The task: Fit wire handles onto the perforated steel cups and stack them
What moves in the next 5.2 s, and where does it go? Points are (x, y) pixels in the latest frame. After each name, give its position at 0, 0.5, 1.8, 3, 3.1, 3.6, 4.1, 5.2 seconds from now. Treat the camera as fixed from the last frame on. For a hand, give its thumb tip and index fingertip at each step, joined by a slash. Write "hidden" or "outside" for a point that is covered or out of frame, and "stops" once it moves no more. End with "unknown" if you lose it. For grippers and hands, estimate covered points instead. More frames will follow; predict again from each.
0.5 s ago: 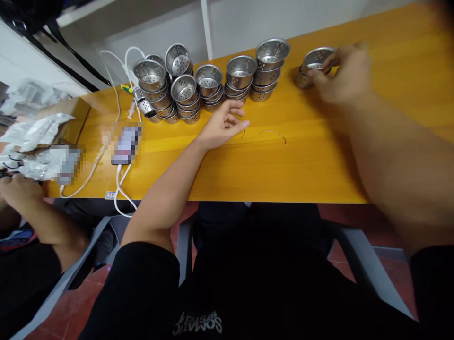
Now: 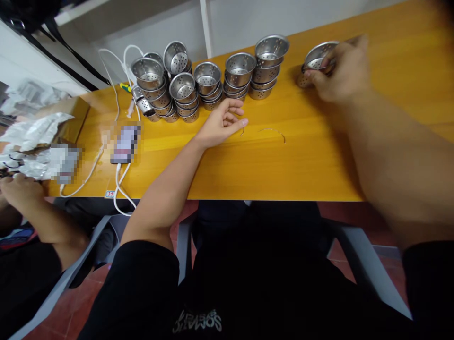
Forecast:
perforated steel cup: (320, 58) hidden (242, 113) (236, 106) (233, 110) (237, 108) (241, 110) (244, 113)
curved wire handle: (274, 130) (274, 130) (274, 130) (272, 99) (272, 99) (264, 92) (256, 98) (252, 110)
left hand: (244, 123)/(242, 107) (245, 117)/(241, 100) (250, 127)/(243, 103) (241, 124)/(236, 90) (243, 127)/(237, 92) (247, 129)/(237, 89) (251, 129)/(242, 91) (251, 130)/(247, 102)

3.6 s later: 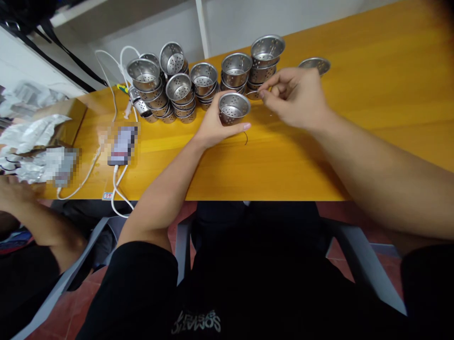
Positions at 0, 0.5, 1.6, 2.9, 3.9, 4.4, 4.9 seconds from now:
perforated steel cup: (233, 109) (238, 110) (240, 113) (237, 108) (242, 43) (236, 55) (236, 55)
curved wire handle: (260, 93) (252, 98) (248, 110) hidden hidden hidden hidden
left hand: (244, 129)/(234, 90) (248, 129)/(238, 92) (247, 130)/(243, 103) (244, 124)/(235, 87) (240, 118)/(236, 98) (240, 118)/(236, 102) (240, 118)/(236, 102)
right hand: (250, 98)/(258, 98) (242, 104)/(250, 104) (244, 113)/(253, 109) (243, 121)/(242, 114) (252, 52)/(251, 43) (264, 55)/(265, 27) (306, 78)/(312, 74)

